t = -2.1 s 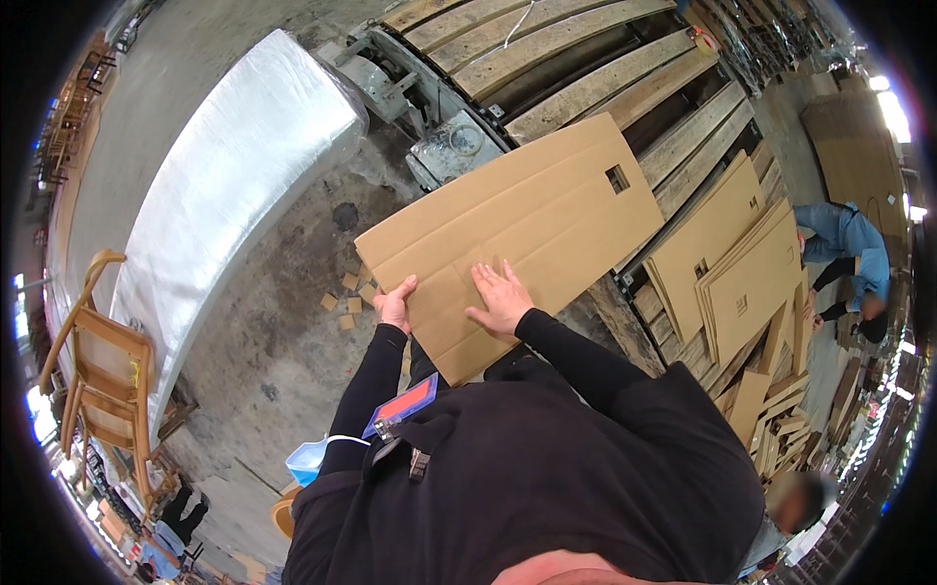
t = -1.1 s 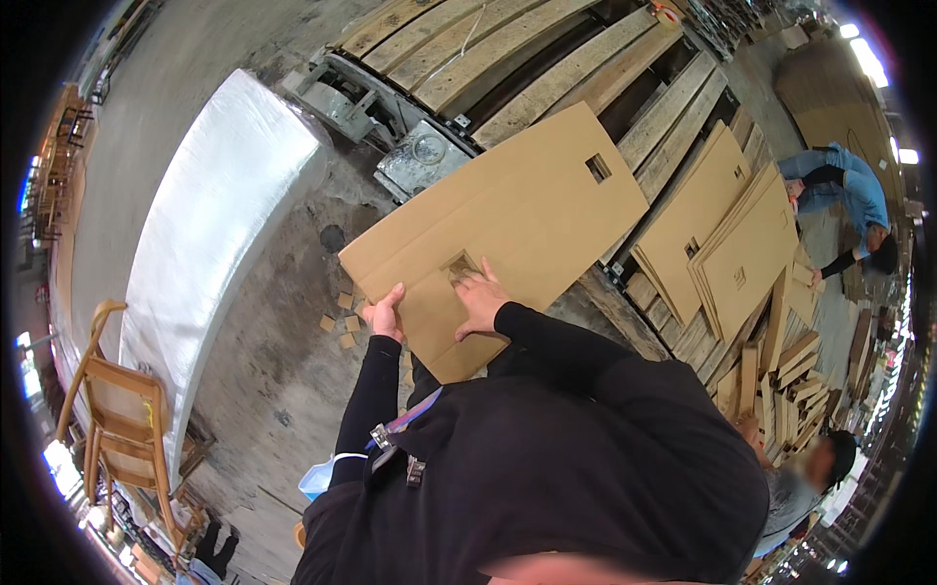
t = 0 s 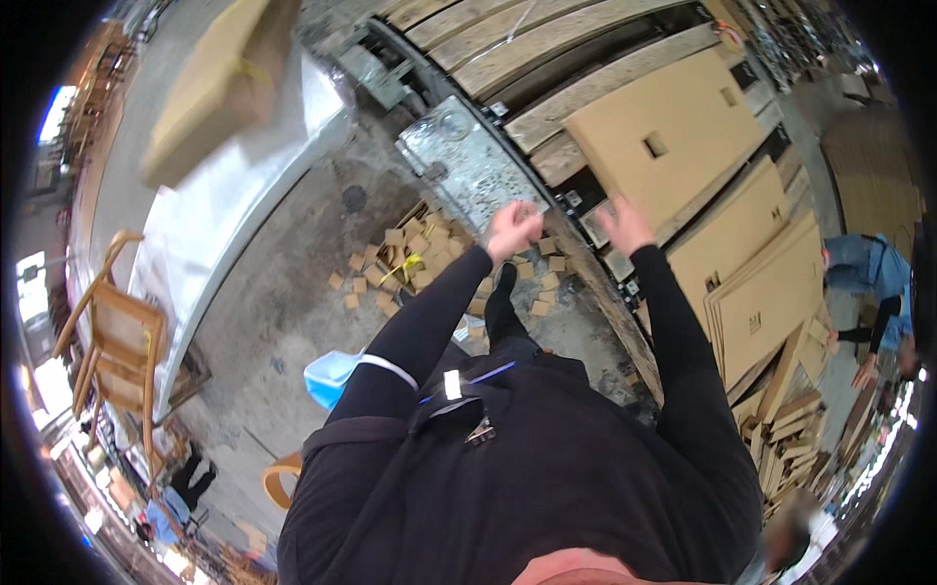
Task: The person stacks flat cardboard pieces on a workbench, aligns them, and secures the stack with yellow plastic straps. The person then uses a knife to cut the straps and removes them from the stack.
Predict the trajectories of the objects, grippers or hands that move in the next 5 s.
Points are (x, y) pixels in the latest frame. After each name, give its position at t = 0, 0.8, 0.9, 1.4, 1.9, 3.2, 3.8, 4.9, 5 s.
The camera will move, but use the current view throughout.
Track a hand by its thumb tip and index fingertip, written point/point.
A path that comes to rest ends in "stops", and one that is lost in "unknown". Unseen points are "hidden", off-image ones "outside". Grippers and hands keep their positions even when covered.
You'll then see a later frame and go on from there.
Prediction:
left hand: (538, 218)/(531, 213) (348, 343)/(352, 349) (281, 302)/(292, 307) (275, 205)/(256, 191) (265, 188)/(256, 191) (290, 230)/(269, 208) (390, 389)/(380, 366) (370, 376)/(364, 361) (370, 376)/(364, 361)
right hand: (595, 213)/(609, 196) (411, 294)/(425, 290) (386, 277)/(398, 268) (375, 321)/(385, 306) (559, 287)/(558, 281) (499, 413)/(505, 409) (467, 285)/(481, 280) (458, 267)/(470, 282) (449, 265)/(465, 277)

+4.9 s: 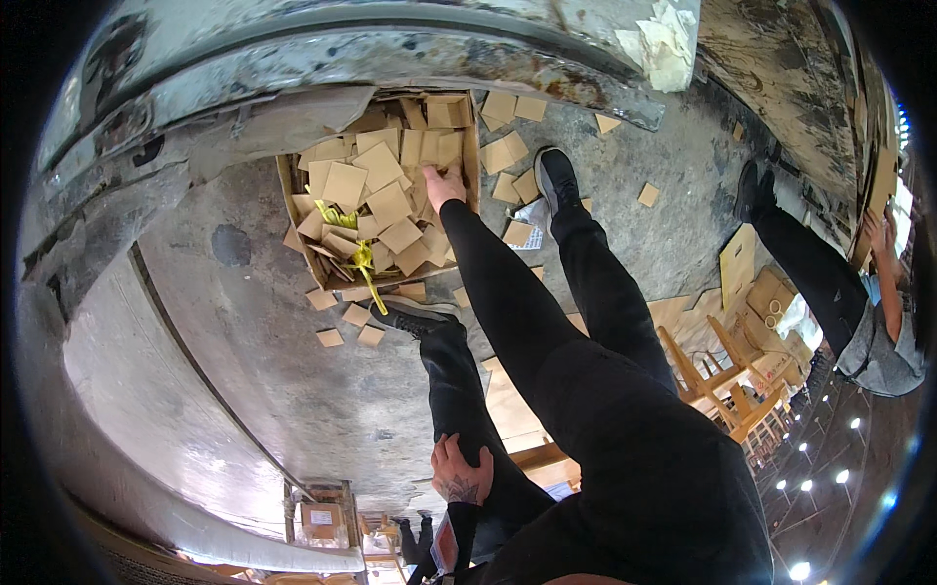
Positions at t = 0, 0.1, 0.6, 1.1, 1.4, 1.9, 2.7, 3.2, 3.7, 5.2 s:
right hand: (420, 165)/(459, 161) (404, 176)/(445, 162) (434, 173)/(450, 177) (446, 179)/(452, 182) (459, 186)/(466, 186) outside unknown

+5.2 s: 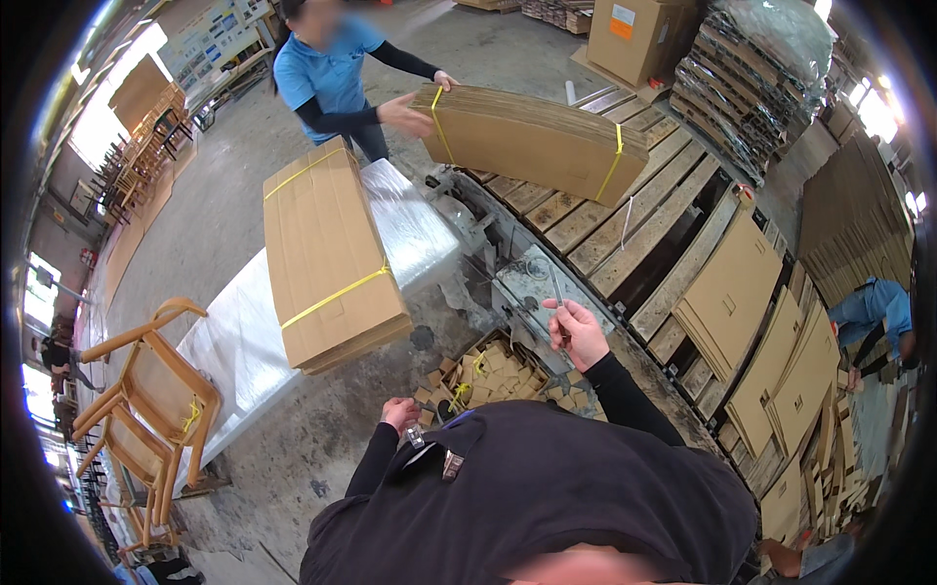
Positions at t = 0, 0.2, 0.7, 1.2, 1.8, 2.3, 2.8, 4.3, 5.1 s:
small metal knife: (558, 297) (563, 295) (576, 274) (596, 271) (602, 249) (544, 251) (428, 277) (355, 266) (342, 257)
yellow plastic strap: (613, 158) (613, 158) (613, 158) (613, 158) (613, 158) (613, 158) (337, 266) (353, 252) (387, 255)
left hand: (414, 395)/(413, 396) (413, 406)/(413, 405) (405, 416)/(406, 419) (408, 409)/(408, 412) (400, 417)/(403, 422) (353, 356)/(355, 362) (325, 267)/(317, 262) (337, 256)/(336, 259) (340, 252)/(341, 255)
right hand: (562, 306)/(548, 305) (568, 304)/(553, 302) (580, 293)/(567, 291) (598, 291)/(585, 286) (602, 269)/(589, 264) (548, 272)/(536, 270) (438, 298)/(424, 299) (358, 278)/(362, 279) (347, 285)/(349, 260)

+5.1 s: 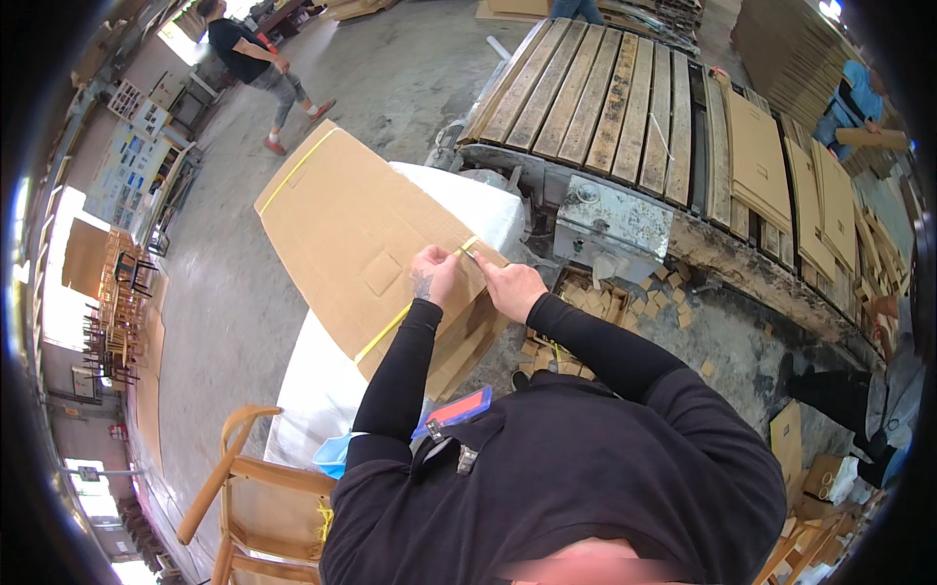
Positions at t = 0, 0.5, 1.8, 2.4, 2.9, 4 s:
small metal knife: (471, 254) (466, 255) (592, 276) (516, 261) (499, 257) (504, 270)
yellow plastic strap: (460, 250) (458, 249) (521, 243) (492, 262) (483, 259) (480, 260)
left hand: (451, 255)/(451, 259) (447, 253)/(448, 256) (494, 221)/(482, 223) (473, 251)/(464, 250) (473, 255)/(461, 255) unknown
right hand: (494, 280)/(480, 255) (489, 279)/(474, 252) (598, 290)/(590, 280) (525, 274)/(517, 263) (511, 267)/(497, 261) (520, 272)/(501, 270)

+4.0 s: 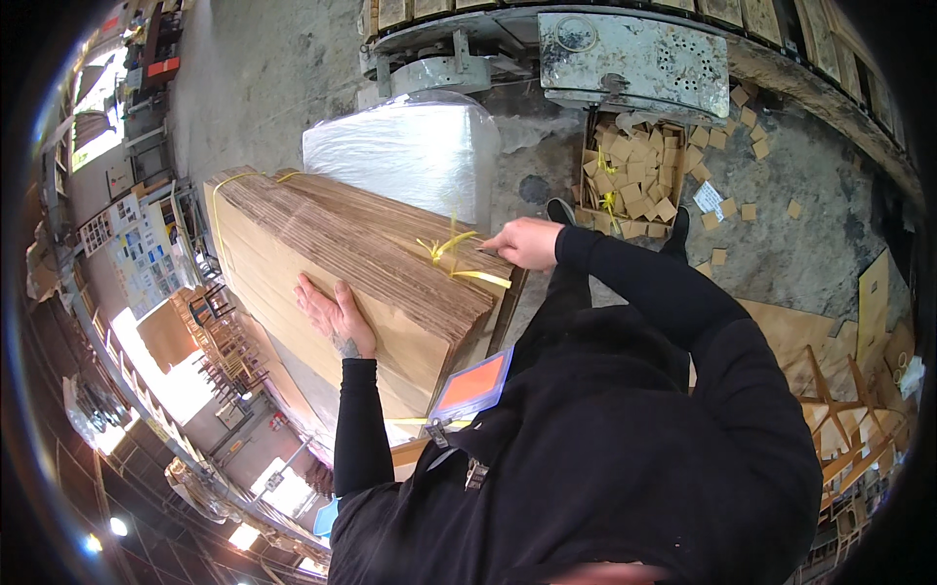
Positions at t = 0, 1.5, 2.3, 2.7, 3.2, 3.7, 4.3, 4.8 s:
small metal knife: (485, 249) (535, 218) (486, 247) (480, 245) (480, 241) (511, 206) (554, 159) (315, 156)
right hand: (506, 246)/(482, 243) (551, 229)/(542, 236) (504, 250)/(506, 249) (494, 251)/(492, 246) (491, 244)/(484, 244) (493, 227)/(488, 222) (566, 173)/(555, 174) (326, 163)/(330, 169)

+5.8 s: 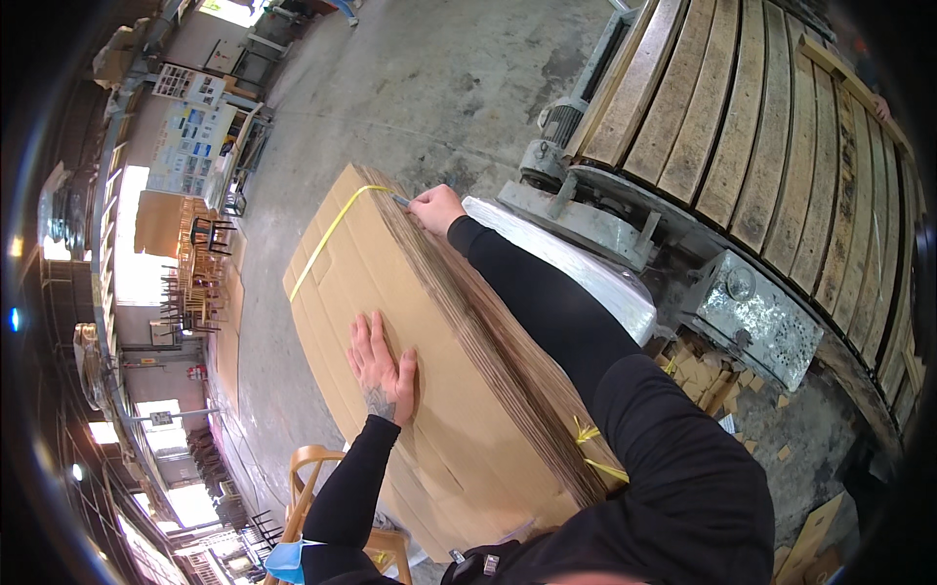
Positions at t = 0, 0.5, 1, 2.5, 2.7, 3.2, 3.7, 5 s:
yellow plastic strap: (331, 227) (331, 227) (331, 227) (415, 215) (412, 212) (410, 207) (409, 201) hidden
right hand: (408, 203)/(406, 208) (410, 211)/(419, 218) (404, 203)/(408, 208) (443, 245)/(443, 249) (442, 245)/(442, 251) (434, 234)/(435, 240) (472, 199)/(470, 207) (842, 458)/(821, 474)

